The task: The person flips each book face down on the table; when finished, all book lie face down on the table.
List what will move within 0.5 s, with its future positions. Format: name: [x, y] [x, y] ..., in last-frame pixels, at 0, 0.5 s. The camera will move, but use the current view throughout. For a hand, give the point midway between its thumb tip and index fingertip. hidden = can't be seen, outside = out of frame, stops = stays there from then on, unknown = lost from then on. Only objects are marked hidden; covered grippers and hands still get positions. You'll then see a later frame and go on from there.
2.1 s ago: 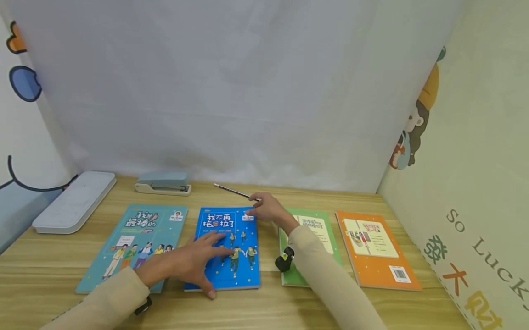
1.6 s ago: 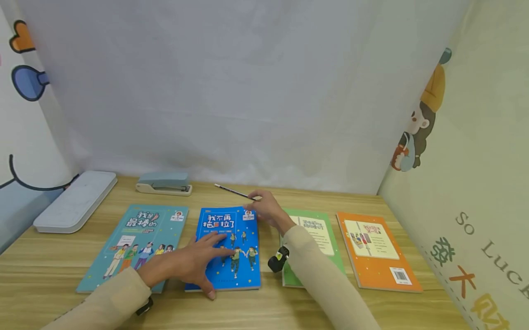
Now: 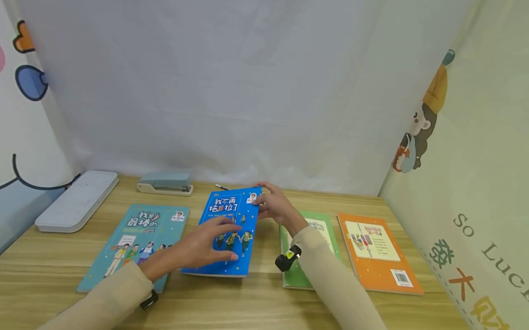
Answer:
bright blue book: [225, 230] [232, 218]
left hand: [239, 238] [251, 243]

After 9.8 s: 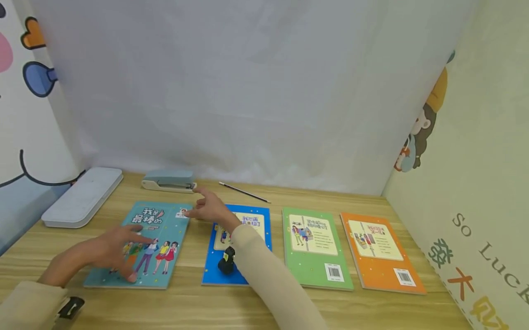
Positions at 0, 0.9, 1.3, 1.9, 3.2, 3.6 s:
teal book: [145, 243] [145, 243] [145, 243] [145, 242] [155, 222] [163, 207]
left hand: [150, 253] [149, 258] [149, 257] [150, 257] [160, 237] [172, 229]
right hand: [190, 199] [184, 196] [186, 192] [185, 201] [193, 182] [200, 172]

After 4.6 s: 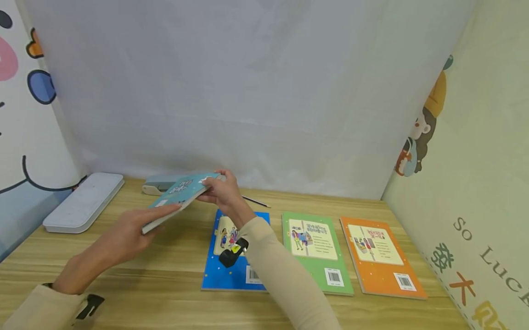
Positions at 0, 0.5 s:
left hand: [174, 216] [164, 207]

